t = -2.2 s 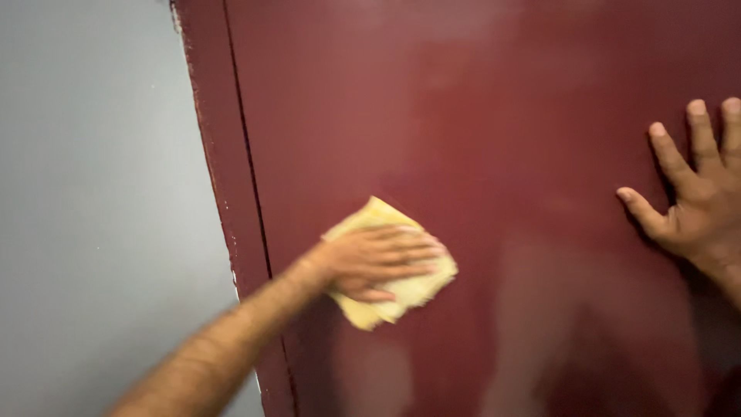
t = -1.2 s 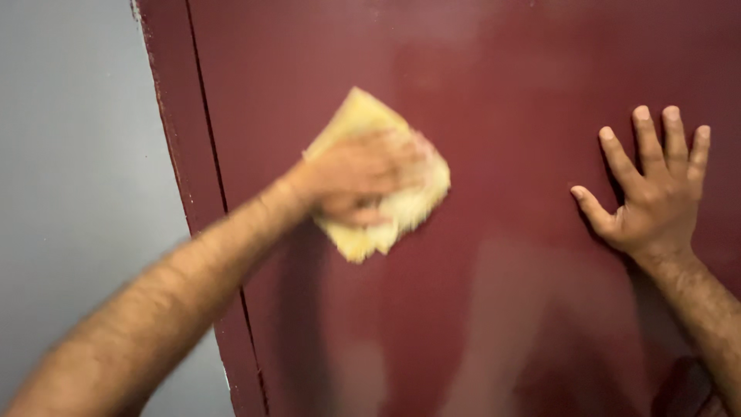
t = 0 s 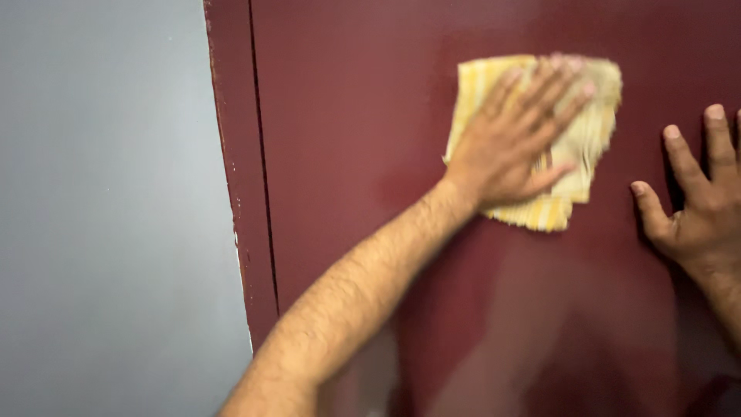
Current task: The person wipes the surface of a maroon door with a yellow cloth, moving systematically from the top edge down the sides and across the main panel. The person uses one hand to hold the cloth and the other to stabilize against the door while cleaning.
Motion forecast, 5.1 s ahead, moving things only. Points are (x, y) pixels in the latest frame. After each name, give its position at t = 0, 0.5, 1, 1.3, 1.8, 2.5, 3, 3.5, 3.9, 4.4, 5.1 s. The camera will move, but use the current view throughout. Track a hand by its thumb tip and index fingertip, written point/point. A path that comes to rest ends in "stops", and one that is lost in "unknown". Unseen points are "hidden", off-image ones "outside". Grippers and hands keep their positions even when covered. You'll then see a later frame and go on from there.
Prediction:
yellow striped cloth: (535, 139) (542, 187) (560, 214) (722, 152) (573, 228) (533, 181) (738, 115) (587, 227) (654, 168) outside outside
left hand: (577, 162)/(586, 83) (586, 210)/(597, 140) (525, 211)/(532, 183) (463, 130)/(474, 67) (454, 148)/(458, 89) (434, 160)/(445, 115) (440, 160)/(449, 115) (438, 161)/(441, 111) (436, 161)/(439, 110) (451, 172)/(445, 112) (455, 177)/(444, 111)
right hand: (637, 185)/(673, 138) (630, 186)/(661, 144) (525, 235)/(551, 173) (622, 132)/(678, 74) (507, 246)/(512, 194) (508, 168)/(533, 116) (661, 95)/outside (534, 233)/(535, 188) (582, 150)/(632, 102) (696, 173)/outside (697, 249)/outside

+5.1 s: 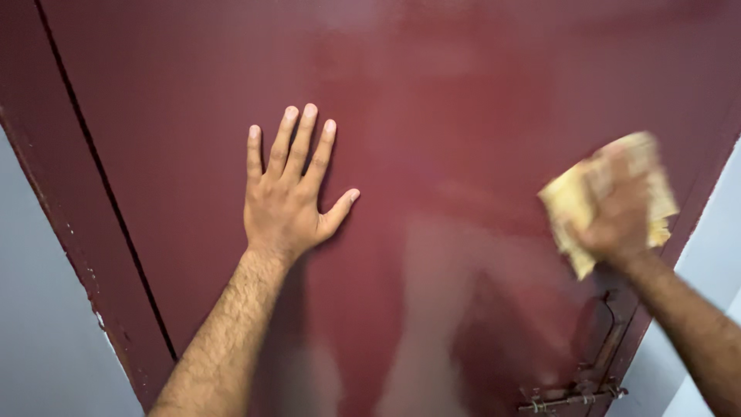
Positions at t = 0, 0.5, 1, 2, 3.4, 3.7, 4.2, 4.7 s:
yellow striped cloth: (610, 203) (506, 266) (567, 199) (441, 174) (466, 24) (446, 107) (413, 165) (399, 114)
left hand: (356, 190)/(330, 123) (356, 192)/(329, 125) (351, 191)/(324, 126) (353, 189)/(326, 124) (354, 186)/(327, 119) (351, 184)/(324, 119) (365, 204)/(307, 118) (365, 210)/(298, 116)
right hand: (561, 211)/(588, 166) (497, 246)/(522, 207) (533, 183)/(578, 146) (393, 200)/(389, 144) (408, 8)/outside (404, 160)/(374, 103) (373, 204)/(348, 150) (357, 127)/(368, 55)

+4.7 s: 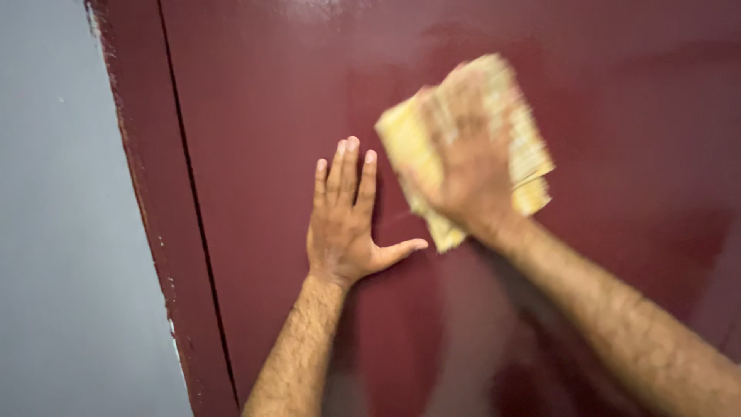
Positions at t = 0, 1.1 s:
yellow striped cloth: (465, 151) (584, 295)
left hand: (426, 244)/(368, 151) (421, 235)/(400, 165)
right hand: (422, 162)/(438, 95) (542, 332)/(522, 289)

